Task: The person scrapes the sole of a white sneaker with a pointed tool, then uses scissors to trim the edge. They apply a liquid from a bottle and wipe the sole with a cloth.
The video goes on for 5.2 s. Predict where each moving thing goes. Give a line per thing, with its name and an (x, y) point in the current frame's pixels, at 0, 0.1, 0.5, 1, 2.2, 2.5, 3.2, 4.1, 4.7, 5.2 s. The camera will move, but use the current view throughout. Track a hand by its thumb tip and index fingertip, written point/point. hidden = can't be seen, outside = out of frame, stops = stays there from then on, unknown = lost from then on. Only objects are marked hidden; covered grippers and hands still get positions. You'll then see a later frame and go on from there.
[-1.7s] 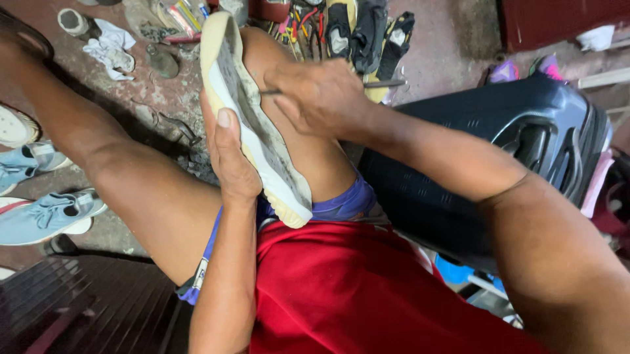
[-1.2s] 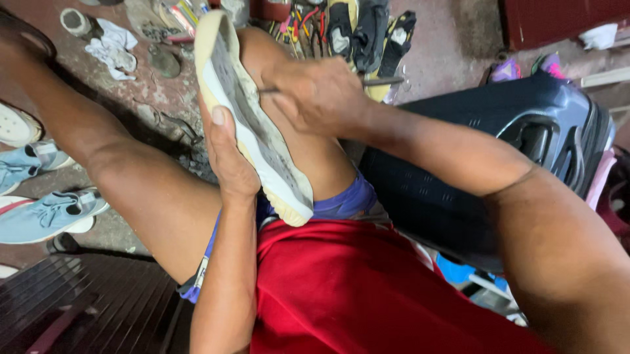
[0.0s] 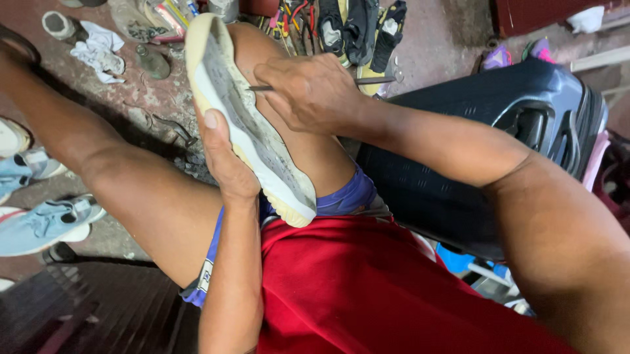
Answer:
white sneaker sole: (247, 123) (250, 118) (245, 118) (243, 116) (244, 115) (246, 116) (233, 116) (237, 119) (242, 118) (244, 122)
metal scissors: (321, 85) (330, 81) (318, 75) (315, 69) (322, 82) (324, 77) (312, 70) (315, 77) (309, 60) (316, 67)
left hand: (209, 112)/(209, 66) (215, 111)/(216, 70) (211, 111)/(212, 70) (205, 113)/(209, 72) (203, 113)/(209, 73) (203, 116)/(214, 79) (191, 119)/(218, 81) (199, 122)/(208, 80) (207, 120)/(207, 75) (205, 121)/(205, 77)
right hand: (269, 95)/(265, 74) (267, 94)/(270, 74) (264, 90)/(266, 68) (263, 93)/(261, 67) (260, 98)/(260, 76) (261, 93)/(261, 70) (260, 97)/(257, 74) (255, 91)/(250, 74) (264, 78)/(254, 64) (258, 82)/(253, 67)

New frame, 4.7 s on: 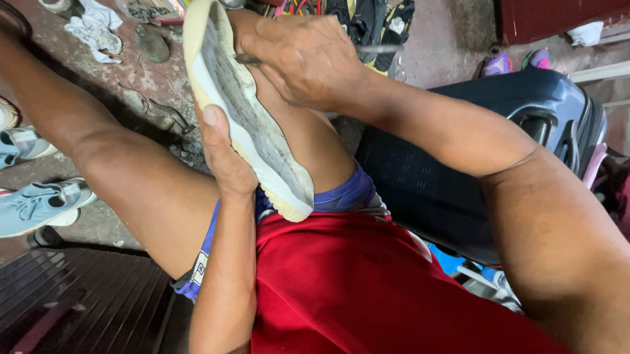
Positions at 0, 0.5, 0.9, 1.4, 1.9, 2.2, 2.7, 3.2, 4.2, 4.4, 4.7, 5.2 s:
white sneaker sole: (243, 111) (245, 115) (238, 112) (243, 113) (238, 112) (242, 110) (241, 109) (243, 112) (218, 136) (201, 160) (194, 188) (234, 207)
metal scissors: (315, 54) (323, 62) (314, 55) (321, 74) (313, 64) (317, 63) (316, 63) (323, 61) (301, 32) (289, 54) (239, 68) (237, 105)
left hand: (207, 112)/(207, 65) (205, 113)/(206, 66) (197, 118)/(215, 70) (202, 115)/(212, 70) (199, 114)/(216, 72) (204, 114)/(212, 71) (203, 113)/(213, 70) (209, 114)/(210, 65) (156, 154)/(198, 91) (112, 187)/(159, 98) (91, 200)/(151, 115) (163, 202)/(209, 159)
right hand: (267, 70)/(258, 56) (261, 75)/(257, 58) (257, 77)/(249, 54) (260, 82)/(258, 66) (259, 83)/(258, 65) (266, 81)/(255, 62) (267, 83)/(257, 62) (263, 84)/(260, 65) (269, 48)/(276, 42) (233, 38)/(249, 50) (189, 61)/(188, 50) (254, 105)/(190, 90)

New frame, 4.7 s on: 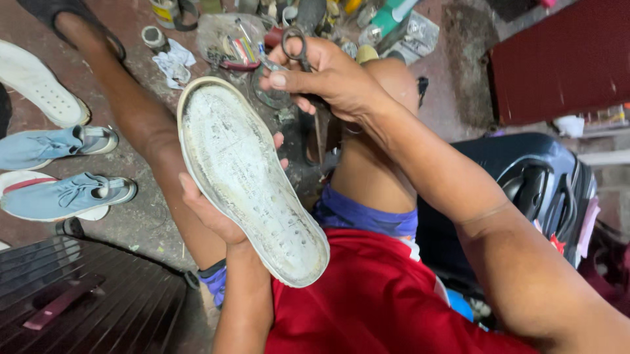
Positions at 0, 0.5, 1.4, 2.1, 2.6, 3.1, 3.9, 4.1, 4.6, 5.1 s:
white sneaker sole: (250, 183) (277, 206) (299, 197) (312, 181) (312, 179) (311, 176) (312, 174) (313, 171) (288, 187) (271, 199)
metal scissors: (307, 88) (297, 119) (295, 109) (306, 102) (310, 102) (313, 100) (320, 102) (323, 96) (308, 120) (305, 128)
left hand: (175, 177)/(227, 120) (216, 196)/(256, 167) (309, 176)/(305, 149) (329, 172)/(326, 164) (315, 168)/(309, 162) (259, 153)/(239, 137) (340, 203)/(338, 184) (316, 166)/(270, 149) (243, 179)/(297, 175) (213, 197)/(285, 176)
right hand: (274, 79)/(270, 72) (313, 119)/(260, 105) (310, 125)/(255, 122) (322, 122)/(268, 114) (328, 121)/(275, 112) (333, 118)/(281, 110) (332, 121)/(288, 109) (336, 114)/(290, 100) (317, 85)/(277, 96) (294, 98)/(294, 119)

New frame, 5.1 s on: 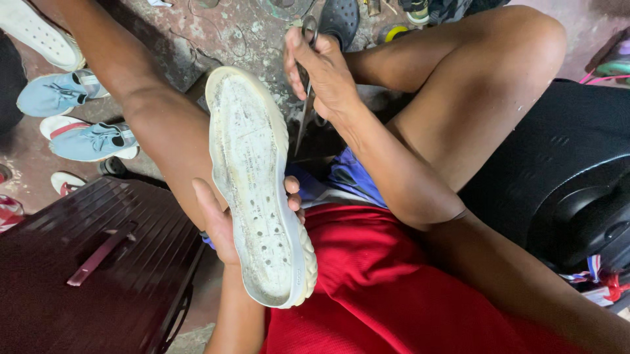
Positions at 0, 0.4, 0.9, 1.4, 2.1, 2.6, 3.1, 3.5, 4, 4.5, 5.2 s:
white sneaker sole: (258, 187) (217, 142) (193, 124) (222, 124) (236, 127) (226, 126) (162, 109) (158, 125) (176, 122) (194, 116) (272, 65)
metal scissors: (307, 81) (300, 94) (292, 97) (280, 117) (301, 114) (297, 111) (277, 29) (292, 65) (305, 58) stops
white wiping cloth: hidden hidden hidden hidden hidden hidden (270, 101) (270, 101) (270, 101) (258, 105) (288, 117)
left hand: (190, 187)/(274, 158) (175, 185)/(186, 130) (153, 174)/(170, 122) (165, 174)/(179, 126) (181, 174)/(164, 121) (178, 174)/(156, 116) (126, 167)/(149, 107) (129, 170)/(160, 109) (137, 140)/(137, 110) (116, 146)/(161, 96) (230, 75)/(252, 60)
right hand: (289, 36)/(294, 64) (265, 90)/(266, 74) (235, 120)/(245, 108) (236, 134)/(235, 121) (257, 142)/(251, 130) (258, 153)/(253, 143) (247, 55)/(272, 33) (279, 76)/(290, 69) (285, 124)/(275, 98) (275, 99)/(266, 94) (292, 39)/(292, 20)

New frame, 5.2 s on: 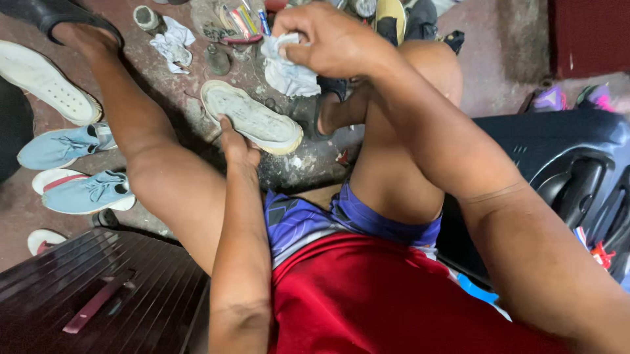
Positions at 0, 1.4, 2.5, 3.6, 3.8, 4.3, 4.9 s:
white sneaker sole: (252, 117) (262, 130) stops
white wiping cloth: (288, 67) (227, 58) outside outside outside outside (212, 21)
clear glass bottle: (218, 59) (218, 59) (218, 59) (229, 48) (220, 32) outside (225, 45)
left hand: (220, 113)/(238, 104) (259, 92)/(256, 84) (221, 78)/(212, 63) (241, 68)/(214, 51) (232, 56)/(203, 43) (235, 71)/(207, 47) (256, 122)/(228, 108)
right hand: (280, 54)/(279, 43) (256, 70)/(248, 57) (254, 39)/(259, 35) unknown

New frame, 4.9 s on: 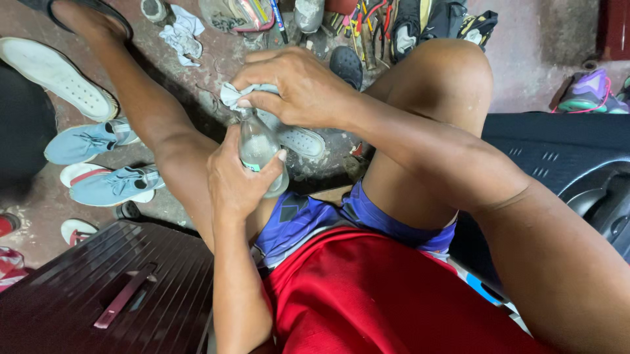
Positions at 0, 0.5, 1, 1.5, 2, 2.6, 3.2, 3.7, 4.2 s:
white wiping cloth: (243, 94) (247, 101) (249, 100) (242, 87) (283, 15) outside outside hidden hidden
clear glass bottle: (260, 152) (259, 185) hidden (314, 182) (237, 55) (248, 4) outside hidden hidden
left hand: (283, 151)/(254, 135) (271, 156)/(263, 150) (270, 156)/(261, 146) (274, 149)/(250, 129) (244, 87)/(211, 61) (250, 89)/(225, 65) (279, 105)/(263, 102) (322, 115)/(306, 103) (285, 97)/(292, 95)
right hand: (248, 102)/(239, 89) (253, 101)/(246, 95) (252, 99)/(249, 95) (249, 91)/(244, 82) (294, 29)/(298, 19) outside outside (396, 143)/(395, 126) (259, 227)/(250, 223)

